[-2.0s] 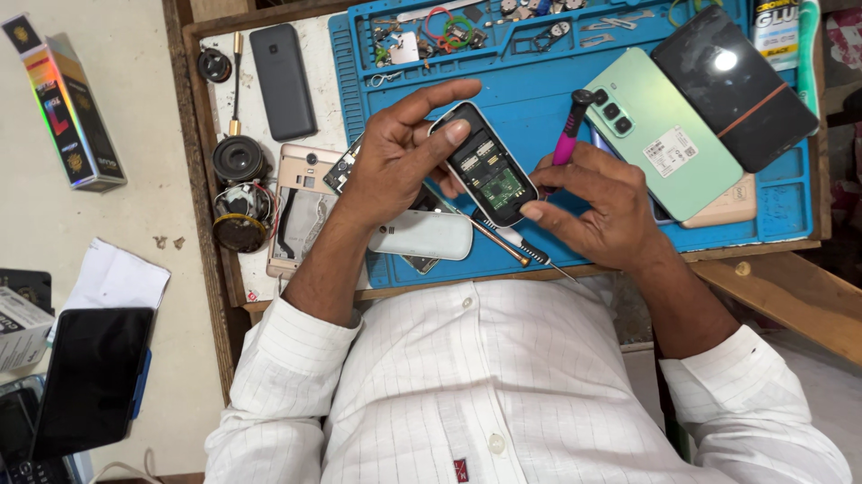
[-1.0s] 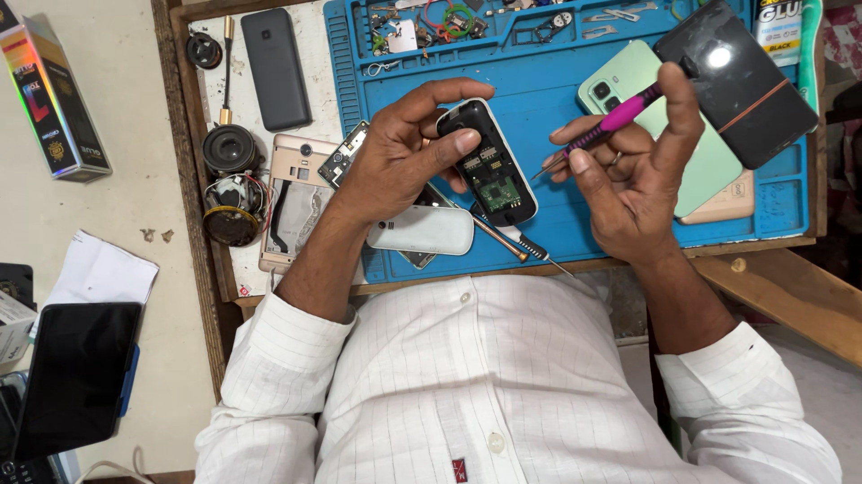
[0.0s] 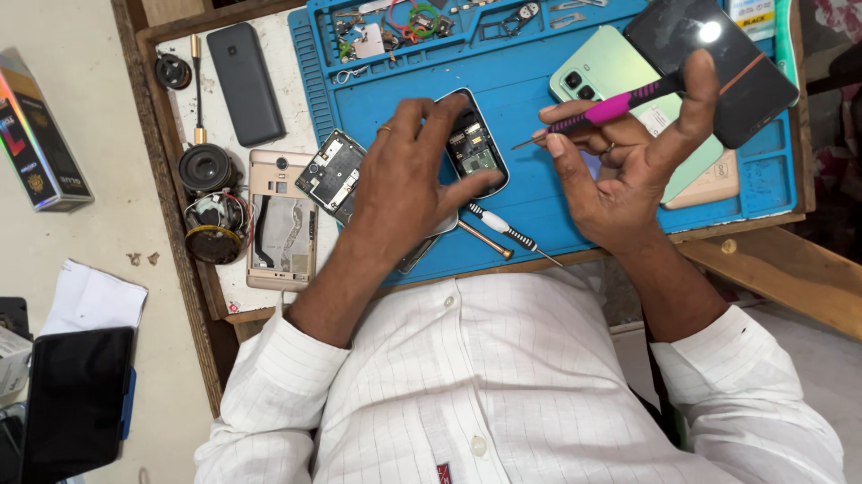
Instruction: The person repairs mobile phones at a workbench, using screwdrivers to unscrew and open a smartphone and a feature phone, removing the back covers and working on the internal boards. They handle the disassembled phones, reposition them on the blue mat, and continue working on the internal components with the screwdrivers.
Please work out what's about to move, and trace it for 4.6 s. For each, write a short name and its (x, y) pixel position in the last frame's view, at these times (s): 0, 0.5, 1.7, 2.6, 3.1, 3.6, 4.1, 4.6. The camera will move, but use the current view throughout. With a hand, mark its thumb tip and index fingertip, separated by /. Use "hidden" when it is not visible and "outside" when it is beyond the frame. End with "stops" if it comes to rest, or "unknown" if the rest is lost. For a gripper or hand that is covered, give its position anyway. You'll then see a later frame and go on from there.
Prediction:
pink and black screwdriver: (602, 113) (632, 74) (551, 129) (530, 140) (521, 140) (512, 139) stops
left hand: (495, 184)/(464, 99) (462, 194)/(483, 132) (483, 194)/(465, 131) (482, 194)/(466, 132) (482, 193)/(467, 131) (482, 193)/(466, 132) (480, 183)/(464, 127) (482, 181)/(468, 126)
right hand: (555, 134)/(691, 70) (607, 104)/(704, 16) (528, 149)/(603, 83) (511, 159)/(549, 110) (502, 168)/(511, 137) (496, 163)/(526, 105) (496, 163)/(522, 107) (501, 163)/(522, 114)

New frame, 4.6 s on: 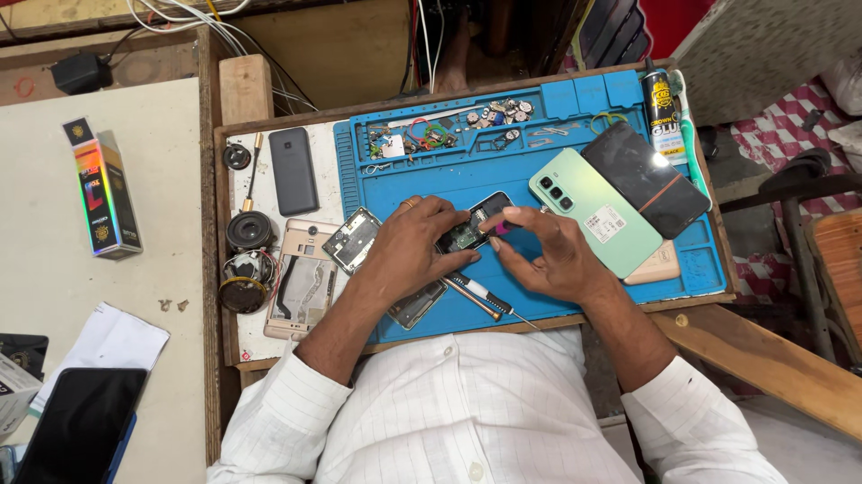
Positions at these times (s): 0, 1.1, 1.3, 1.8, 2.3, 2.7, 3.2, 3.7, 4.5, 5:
pink and black screwdriver: (501, 227) (502, 222) (514, 221) (521, 216) (514, 228) (525, 225) (514, 230) (509, 232) (505, 232) (526, 219)
right hand: (491, 247)/(508, 209) (495, 238)/(519, 196) (507, 237)/(532, 186) (508, 234)/(547, 181) (502, 242)/(533, 200) (506, 238)/(547, 193) (497, 243)/(531, 202) (487, 246)/(516, 206) (491, 248)/(517, 203) (513, 231)/(547, 183)

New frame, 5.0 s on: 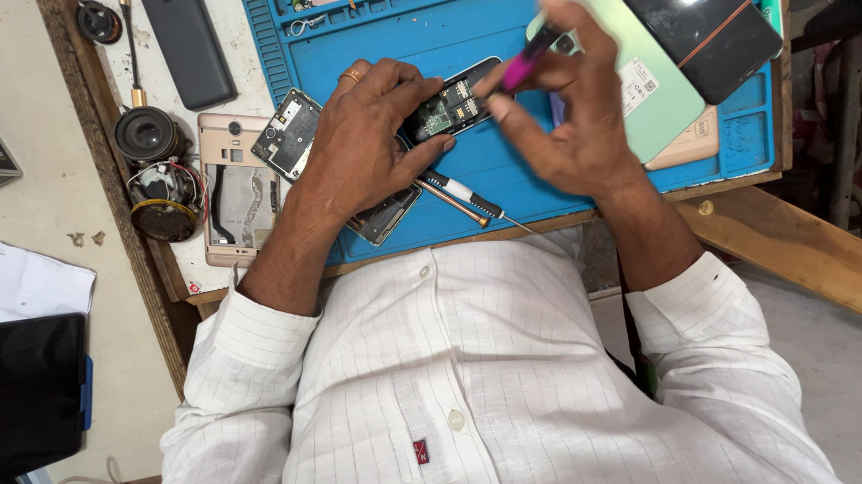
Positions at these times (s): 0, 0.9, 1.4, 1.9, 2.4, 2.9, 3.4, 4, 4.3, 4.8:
feature phone with exposed circuit board: (453, 104) (428, 68) (446, 85) (449, 91) stops
pink and black screwdriver: (517, 71) (469, 153) (490, 165) stops
white and black screwdriver: (470, 196) (470, 196) (499, 107) (522, 60) (503, 75) (498, 76) (483, 89) (491, 78) (504, 70) (489, 86)
left hand: (449, 150)/(433, 84) (423, 107)/(403, 56) (439, 128)/(422, 72) (439, 134)/(443, 89) (444, 133)/(433, 88) (445, 134)/(433, 89) (445, 133)/(432, 90) (440, 133)/(432, 87) (439, 134)/(432, 78) (442, 133)/(433, 77)
right hand: (502, 97)/(551, 12) (479, 210)/(476, 176) (512, 126)/(512, 93) (505, 82)/(583, 2) (485, 92)/(536, 26) (478, 93)/(527, 38) (466, 104)/(501, 57) (474, 99)/(515, 38) (483, 93)/(536, 24) (469, 107)/(510, 53)

